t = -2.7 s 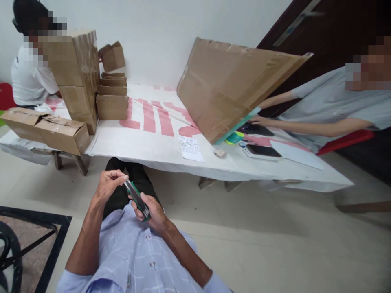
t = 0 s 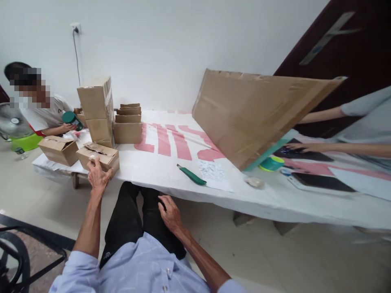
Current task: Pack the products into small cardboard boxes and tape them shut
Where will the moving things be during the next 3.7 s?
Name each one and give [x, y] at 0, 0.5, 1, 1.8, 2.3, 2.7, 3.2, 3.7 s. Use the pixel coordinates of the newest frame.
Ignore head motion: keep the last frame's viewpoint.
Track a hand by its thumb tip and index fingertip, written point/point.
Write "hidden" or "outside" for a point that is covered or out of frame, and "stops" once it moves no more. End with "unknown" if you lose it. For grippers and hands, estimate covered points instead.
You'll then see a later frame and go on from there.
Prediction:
small cardboard box: [99, 159] [112, 158] [124, 157] [145, 169] [144, 171] [143, 171] [148, 171] [149, 168]
right hand: [161, 204]/[157, 199] [218, 232]/[215, 229] [199, 251]/[198, 256] [165, 173]/[166, 163] [150, 174]/[147, 172] [151, 164]/[150, 169] [153, 145]/[156, 149] [181, 132]/[179, 139]

